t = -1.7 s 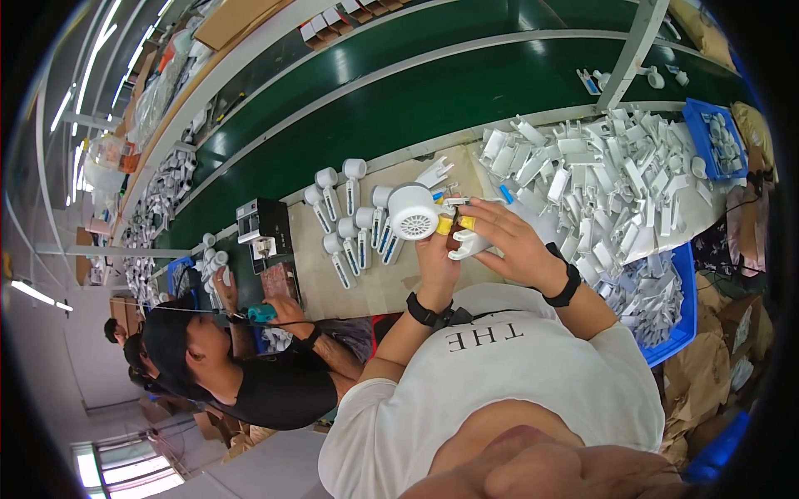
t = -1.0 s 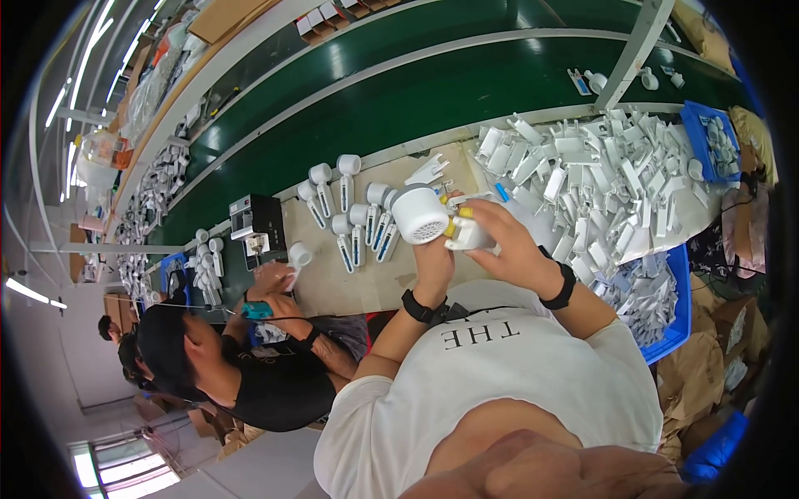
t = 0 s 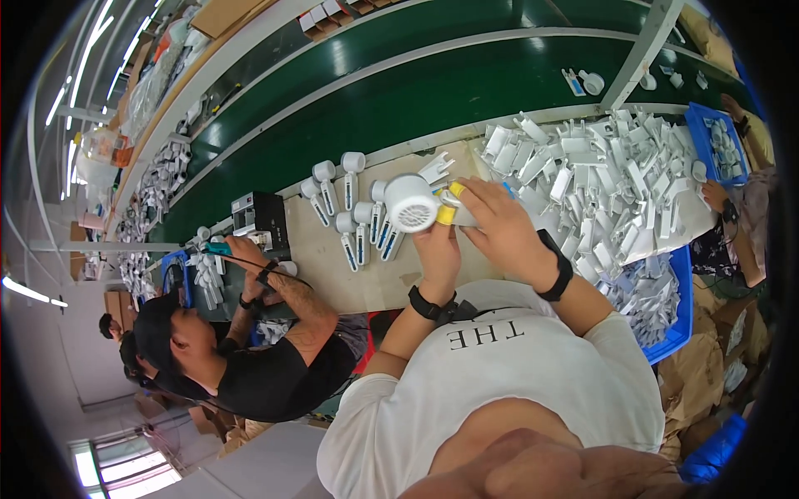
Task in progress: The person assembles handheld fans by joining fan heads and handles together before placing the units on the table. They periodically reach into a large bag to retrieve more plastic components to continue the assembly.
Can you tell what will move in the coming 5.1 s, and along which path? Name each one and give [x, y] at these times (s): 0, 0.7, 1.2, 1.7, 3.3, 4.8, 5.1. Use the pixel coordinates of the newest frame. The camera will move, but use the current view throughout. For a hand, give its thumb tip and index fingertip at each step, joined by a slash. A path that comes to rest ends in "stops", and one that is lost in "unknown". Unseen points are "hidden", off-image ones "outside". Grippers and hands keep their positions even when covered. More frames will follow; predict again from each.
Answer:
white handheld fan: [422, 205] [435, 207] [302, 242] [318, 239] stops
white plastic handle cover: [463, 213] [462, 232] hidden hidden hidden hidden hidden
round white fan head: [592, 84] [592, 84] [592, 84] [569, 81] [498, 209] [511, 231] [517, 226]
white fan handle with blue battery: [573, 82] [573, 82] [573, 82] [573, 82] [506, 225] [512, 251] [508, 259]
left hand: [444, 209]/[436, 191] [434, 211]/[432, 201] [311, 250]/[307, 250] [328, 245]/[317, 238] [479, 233]/[487, 223] [502, 264]/[497, 249] [504, 262]/[499, 249]
right hand: [477, 222]/[471, 184] [479, 246]/[485, 242] [511, 200]/[509, 190] [571, 100]/[580, 80] [529, 208]/[523, 192] [540, 254]/[516, 231] [533, 242]/[512, 220]

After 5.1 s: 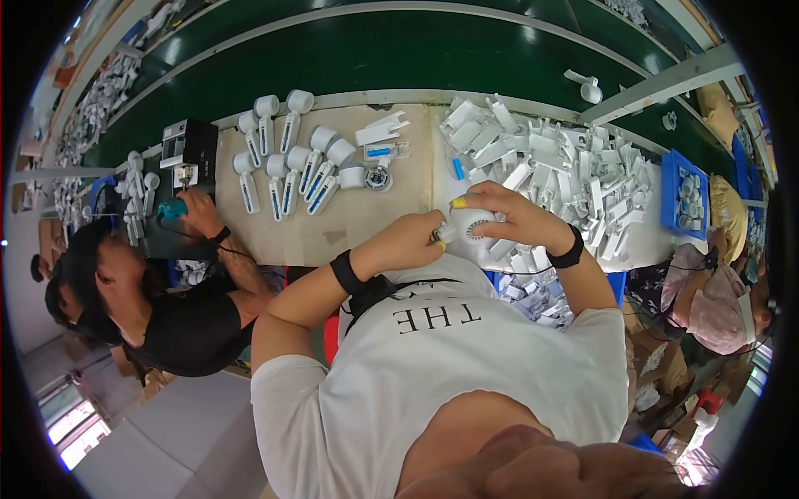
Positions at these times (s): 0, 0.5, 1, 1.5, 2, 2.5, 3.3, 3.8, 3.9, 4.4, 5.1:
round white fan head: [471, 223] [407, 117] [348, 128] [354, 160] [332, 177] [362, 182] [352, 194] [321, 207] [319, 204] [333, 176] [276, 131]
white fan handle with blue battery: [441, 235] [425, 209] [413, 182] [403, 171] [405, 163] [401, 172] [401, 170] [399, 185] [400, 185] [408, 190] [382, 174]
white plastic handle cover: hidden hidden [463, 102] [409, 209] [410, 219] [395, 220] [406, 200] [394, 212] [394, 213] [393, 206] [358, 169]
left hand: [440, 245]/[437, 230] [411, 160]/[425, 158] [379, 163]/[387, 150] [386, 175]/[393, 161] [374, 178]/[378, 154] [385, 191]/[383, 166] [383, 190]/[389, 169] [362, 198]/[366, 174] [364, 198]/[369, 175] [374, 184]/[382, 174] [329, 153]/[340, 143]
right hand: [477, 235]/[460, 206] [475, 131]/[463, 117] [464, 116]/[464, 109] [413, 218]/[414, 189] [403, 231]/[410, 192] [412, 229]/[404, 196] [411, 212]/[411, 168] [410, 226]/[407, 198] [413, 224]/[410, 207] [398, 220]/[399, 218] [365, 183]/[376, 180]

